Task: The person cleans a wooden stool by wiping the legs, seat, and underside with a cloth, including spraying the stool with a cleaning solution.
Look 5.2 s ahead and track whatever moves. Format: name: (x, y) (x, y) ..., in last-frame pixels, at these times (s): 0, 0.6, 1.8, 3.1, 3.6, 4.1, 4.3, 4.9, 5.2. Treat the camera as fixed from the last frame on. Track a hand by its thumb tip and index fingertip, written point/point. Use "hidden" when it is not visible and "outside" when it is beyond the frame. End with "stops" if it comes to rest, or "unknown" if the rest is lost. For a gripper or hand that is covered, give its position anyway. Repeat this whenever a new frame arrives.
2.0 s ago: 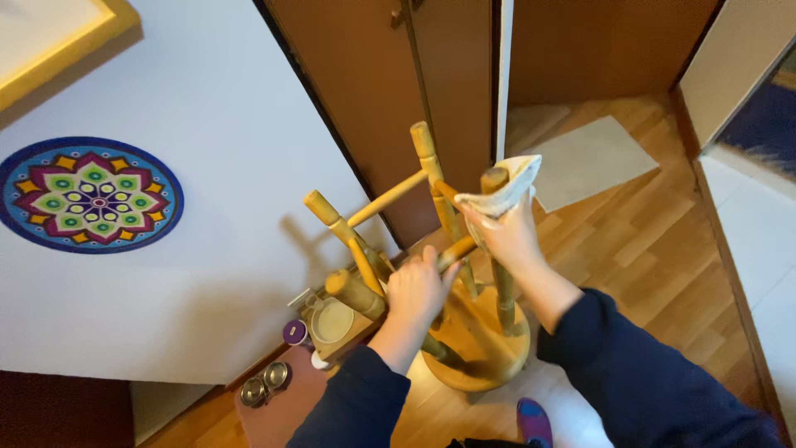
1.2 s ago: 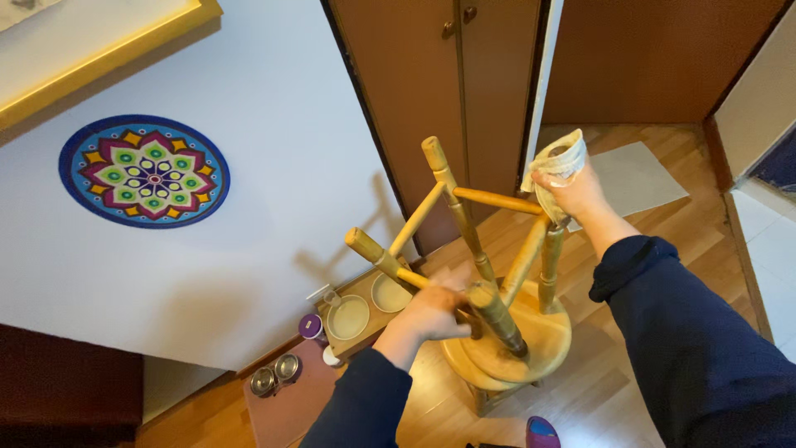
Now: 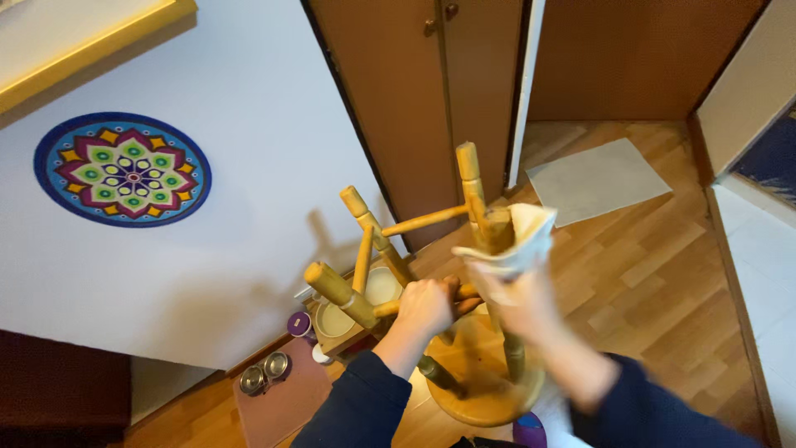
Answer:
wooden stool: (448, 311) (459, 305) (437, 275) (439, 268) (434, 270) (445, 275) (447, 276) (433, 270) (434, 255)
white cleaning cloth: (516, 243) (490, 265) (494, 231) (467, 267) (491, 259) (513, 340) (510, 364) (518, 350) (517, 309)
left hand: (480, 302)/(451, 295) (476, 316)/(439, 303) (457, 270)/(427, 268) (427, 269)/(408, 269) (435, 273)/(416, 270) (419, 282)/(412, 269) (417, 273)/(404, 264) (399, 277)/(386, 272) (410, 259)/(389, 265)
right hand: (476, 266)/(501, 234) (486, 284)/(460, 254) (490, 242)/(498, 216) (455, 285)/(451, 257) (465, 278)/(491, 248) (535, 363)/(500, 338) (519, 377)/(500, 353) (527, 371)/(501, 326) (511, 332)/(511, 304)

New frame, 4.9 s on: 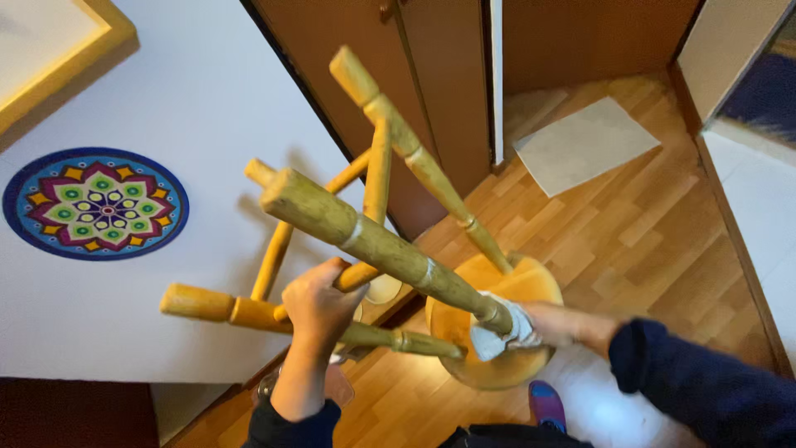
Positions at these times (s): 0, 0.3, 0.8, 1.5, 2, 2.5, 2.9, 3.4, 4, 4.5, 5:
wooden stool: (404, 261) (404, 246) (407, 239) (424, 272) (425, 267) (422, 271) (419, 267) (422, 272) (418, 280) (408, 276) (414, 282)
white cleaning cloth: (501, 329) (497, 288) (481, 273) (504, 254) (473, 238) (465, 252) (480, 225) (479, 275) (462, 240) (472, 245) (488, 256)
left hand: (365, 275)/(352, 271) (374, 256)/(353, 264) (379, 251)/(362, 252) (427, 286)/(418, 280) (433, 298)/(432, 294) (439, 315)/(437, 311) (469, 336)/(438, 324) (475, 328)/(443, 311) (467, 329)/(434, 325) (471, 325)/(438, 322) (466, 326)/(431, 315)
right hand: (511, 348)/(483, 307) (494, 311)/(492, 284) (468, 299)/(480, 268) (535, 226)/(518, 227) (478, 222)/(482, 217) (455, 229)/(459, 236) (470, 187)/(460, 199) (469, 274)/(471, 278) (453, 230)/(464, 223) (469, 217)/(453, 232) (481, 259)/(486, 254)

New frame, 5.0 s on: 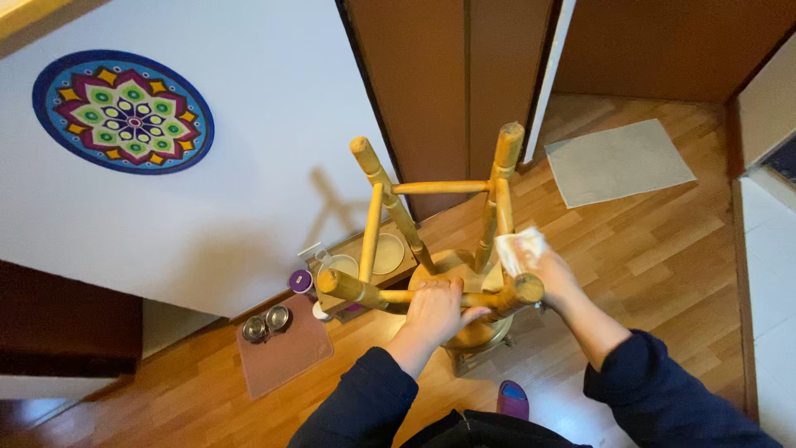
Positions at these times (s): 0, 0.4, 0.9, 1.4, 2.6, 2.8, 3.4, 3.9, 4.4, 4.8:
wooden stool: (445, 259) (444, 269) (441, 275) (433, 271) (451, 264) (455, 266) (460, 267) (457, 253) (457, 265) (448, 263)
white cleaning cloth: (520, 251) (574, 297) (505, 352) (496, 259) (495, 292) (497, 292) (516, 243) (495, 283) (503, 282) (493, 231)
left hand: (486, 313)/(453, 295) (412, 305)/(385, 266) (355, 290)/(347, 250) (423, 337)/(405, 306) (430, 310)/(428, 309) (431, 310)/(428, 309) (436, 315)/(432, 311) (437, 305)/(431, 305) (436, 322)/(431, 315) (445, 327)/(440, 321)
right hand: (513, 253)/(517, 250) (590, 284)/(565, 280) (525, 351)/(514, 339) (534, 241)/(520, 241) (487, 297)/(493, 289) (484, 307)/(492, 295) (527, 213)/(515, 230) (490, 271)/(485, 282) (504, 273)/(506, 279) (501, 207)/(501, 212)

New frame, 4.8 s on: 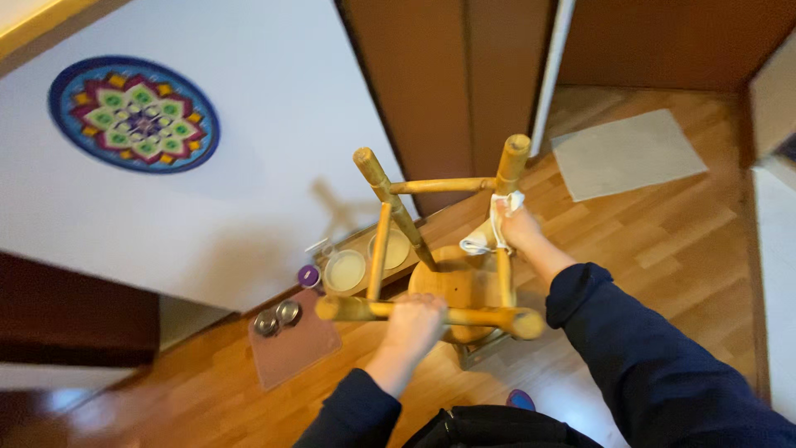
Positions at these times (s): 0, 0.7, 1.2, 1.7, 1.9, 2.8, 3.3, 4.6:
wooden stool: (444, 259) (436, 265) (412, 272) (400, 290) (407, 277) (399, 284) (407, 274) (427, 273)
white cleaning cloth: (493, 227) (555, 253) (536, 352) (479, 300) (455, 296) (496, 271) (438, 300) (602, 369)
left hand: (442, 322)/(436, 316) (410, 381)/(411, 350) (351, 339)/(353, 288) (349, 354)/(356, 320) (357, 346)/(363, 311) (373, 349)/(376, 316) (384, 357)/(390, 319) (359, 308)/(361, 274)
right hand: (500, 202)/(501, 208) (566, 228)/(556, 235) (559, 356)/(545, 343) (508, 285)/(499, 283) (469, 286)/(464, 285) (514, 249)/(513, 247) (435, 288)/(429, 289) (628, 355)/(618, 348)

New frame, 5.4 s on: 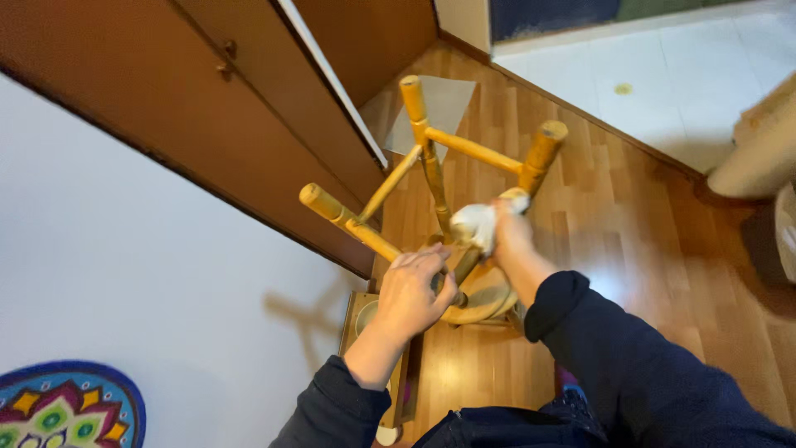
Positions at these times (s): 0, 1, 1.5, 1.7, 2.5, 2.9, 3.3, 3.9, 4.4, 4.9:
wooden stool: (442, 224) (438, 229) (442, 226) (442, 225) (459, 230) (454, 229) (453, 227) (439, 222) stops
white cleaning cloth: (481, 221) (485, 211) (478, 244) (486, 234) (501, 223) (500, 253) (569, 276) (713, 265) outside outside
left hand: (452, 275)/(444, 268) (465, 279)/(454, 267) (470, 273)/(459, 262) (471, 281)/(461, 263) (455, 286)/(445, 281) (461, 279)/(446, 264) (468, 282)/(441, 234) (616, 293)/(598, 263) outside/(784, 196) outside
right hand: (494, 204)/(485, 210) (497, 186)/(497, 189) (460, 254)/(462, 245) (467, 244)/(470, 237) (522, 198)/(515, 203) (494, 247)/(491, 248) (608, 265)/(581, 254) (763, 265)/(744, 231) outside outside

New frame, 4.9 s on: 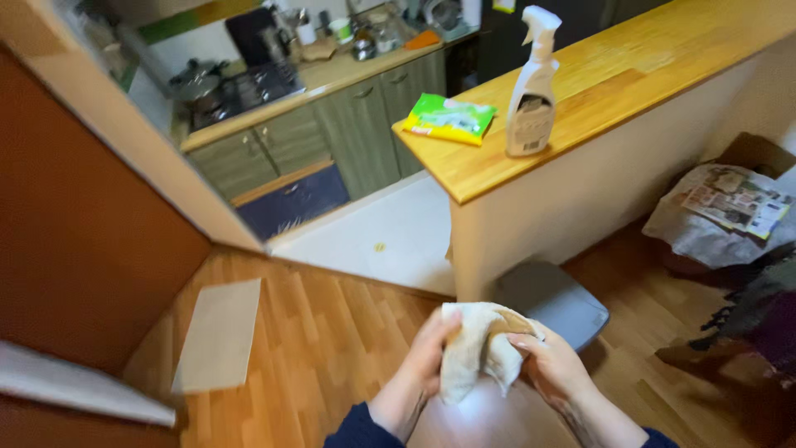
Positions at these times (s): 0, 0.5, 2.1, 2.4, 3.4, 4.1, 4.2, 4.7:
white cleaning cloth: (483, 346) (472, 253) outside outside outside outside outside outside
white spray bottle: (532, 97) (532, 97) (456, 246) (425, 426) outside (392, 440) (401, 436) outside
left hand: (459, 323)/(463, 318) (435, 248)/(445, 252) outside outside outside outside outside outside
right hand: (512, 337)/(497, 323) (506, 275)/(496, 255) (435, 255)/(419, 243) outside outside outside outside outside

